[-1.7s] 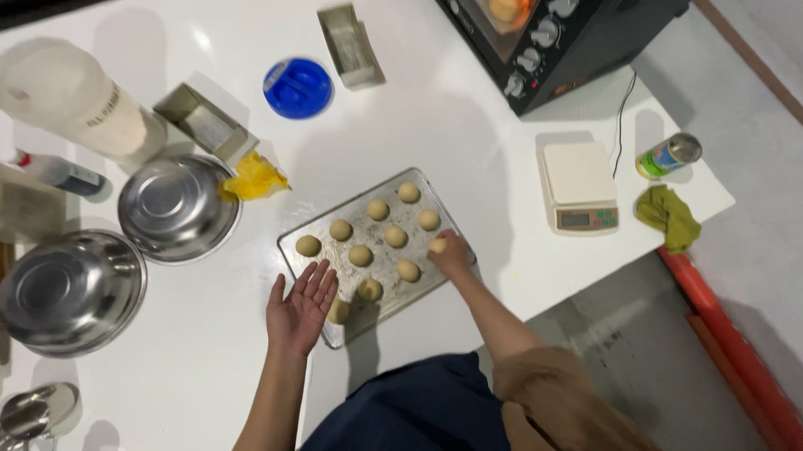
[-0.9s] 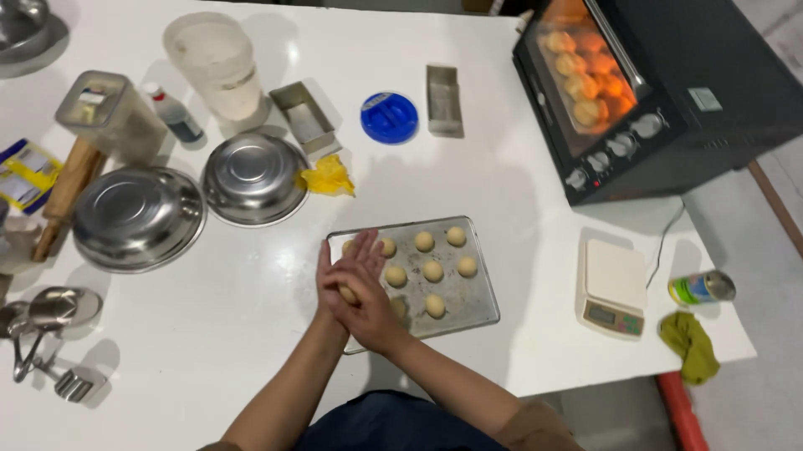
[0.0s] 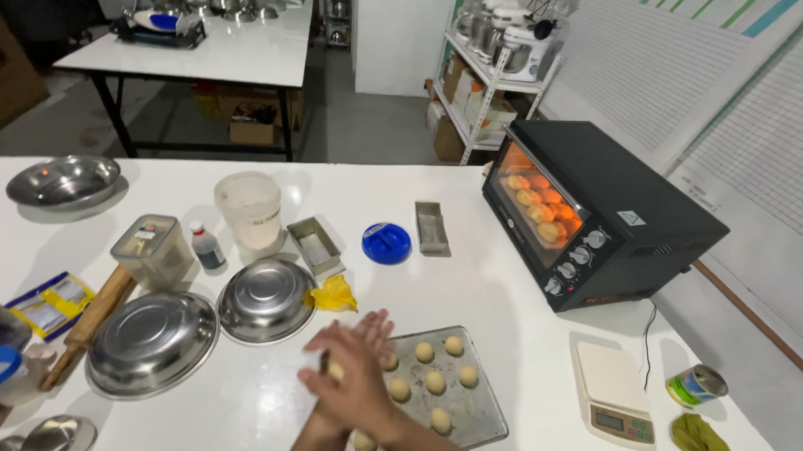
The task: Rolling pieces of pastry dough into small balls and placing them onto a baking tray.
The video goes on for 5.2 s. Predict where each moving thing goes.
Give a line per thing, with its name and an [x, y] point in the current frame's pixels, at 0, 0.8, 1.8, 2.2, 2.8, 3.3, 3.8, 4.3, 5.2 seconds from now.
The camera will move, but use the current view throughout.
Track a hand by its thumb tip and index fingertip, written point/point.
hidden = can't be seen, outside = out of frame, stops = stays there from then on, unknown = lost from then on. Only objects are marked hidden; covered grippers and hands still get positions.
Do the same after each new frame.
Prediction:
round dough ball: [336, 368] [379, 354] [372, 365] [392, 355] [370, 356] [392, 351] [377, 359] [383, 347] [361, 356]
left hand: [338, 325]/[375, 313] [356, 324]/[396, 316] [360, 330]/[399, 325] [351, 315]/[409, 306] [332, 294]/[394, 285] [351, 303]/[413, 292] [340, 313]/[397, 308] [335, 326]/[385, 312] [318, 323]/[374, 312]
right hand: [305, 376]/[313, 352] [341, 364]/[364, 326] [343, 364]/[359, 343] [359, 357]/[381, 335] [345, 390]/[358, 333] [359, 359]/[375, 335] [407, 325]/[383, 322] [363, 355]/[370, 347] [359, 376]/[360, 325]

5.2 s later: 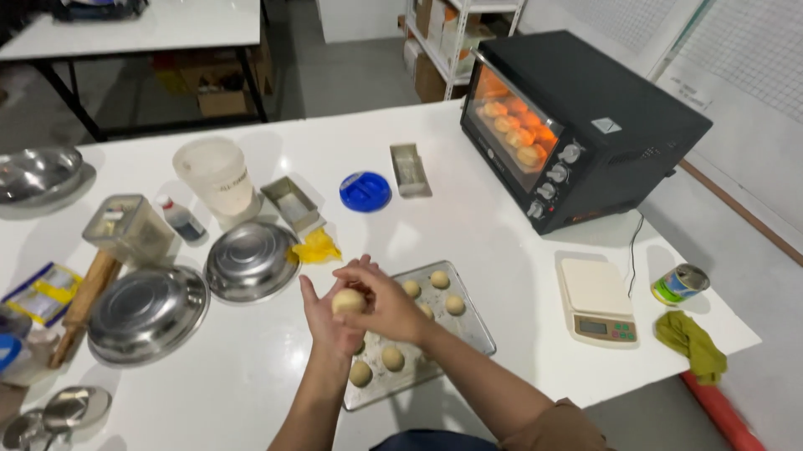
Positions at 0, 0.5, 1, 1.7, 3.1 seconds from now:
round dough ball: [348, 303] [375, 334] [465, 315] [529, 274] [529, 274]
metal baking tray with dough balls: [408, 332] [408, 332] [408, 332] [408, 332] [483, 259]
left hand: [299, 278]/[355, 260] [326, 301]/[367, 294] [296, 339]/[327, 333] [306, 355]/[315, 361] [421, 340]/[425, 344]
right hand: [340, 322]/[336, 275] [372, 336]/[360, 327] [454, 321]/[458, 308] [497, 312]/[499, 311] [531, 289]/[529, 281]

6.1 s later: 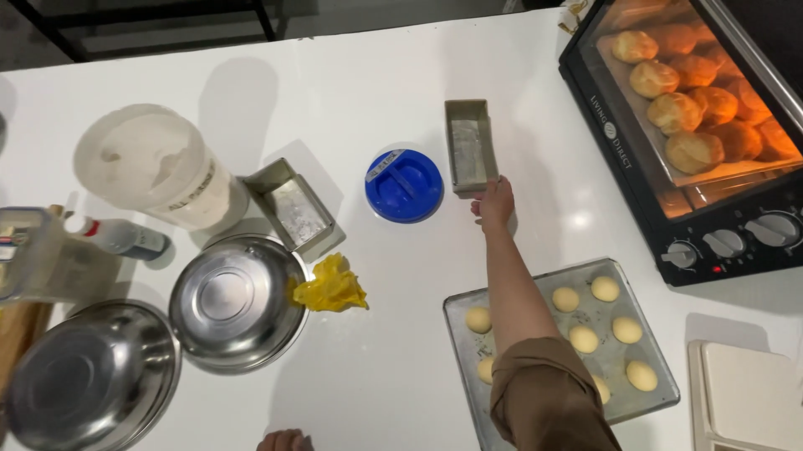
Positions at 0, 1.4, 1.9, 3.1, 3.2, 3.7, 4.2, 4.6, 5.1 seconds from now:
narrow metal loaf pan: [470, 147] [349, 195] [350, 206] stops
round blue lid: [403, 185] [403, 185] [397, 197] [146, 145] [140, 148] [173, 145] [185, 169] [308, 438] outside
translucent round flour container: [161, 169] [161, 169] [161, 169] [161, 169] [161, 169] [182, 202] [163, 248] outside outside
left hand: [299, 424]/[296, 429] [317, 418]/[316, 424] [332, 414]/[330, 416] [315, 435]/[308, 434] [316, 434]/[309, 433] [316, 430]/[310, 431] [313, 426]/[304, 424] [256, 426]/[257, 418] outside
right hand: [493, 179]/[502, 175] [387, 224]/[382, 222] [395, 239]/[395, 222] [162, 211]/[147, 164] [167, 214]/[144, 169] [176, 206]/[167, 173] [187, 274]/[173, 239] outside outside

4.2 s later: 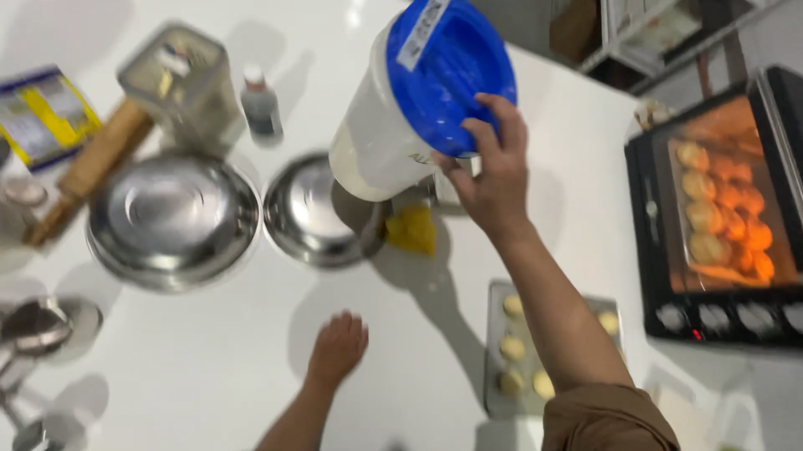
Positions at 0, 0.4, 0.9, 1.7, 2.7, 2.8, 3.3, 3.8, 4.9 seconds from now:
round blue lid: [450, 75] [433, 331] [452, 419] outside [419, 398] [419, 394] [439, 379] [456, 369] [489, 316]
translucent round flour container: [395, 125] [396, 380] [389, 392] [407, 440] [410, 406] [412, 402] [428, 386] [439, 380] [460, 342]
left hand: [363, 329]/[354, 324] [324, 308]/[325, 302] [347, 353]/[350, 352] [401, 435]/[377, 413] [384, 421]/[358, 384] [389, 423]/[360, 386] [422, 413]/[384, 398] [424, 375]/[405, 391] outside
right hand: [437, 156]/[464, 126] [426, 398]/[449, 373] outside outside [466, 416]/[478, 399] [470, 404]/[475, 396] [484, 340]/[480, 341] [494, 329]/[487, 335] [531, 335]/[536, 327]

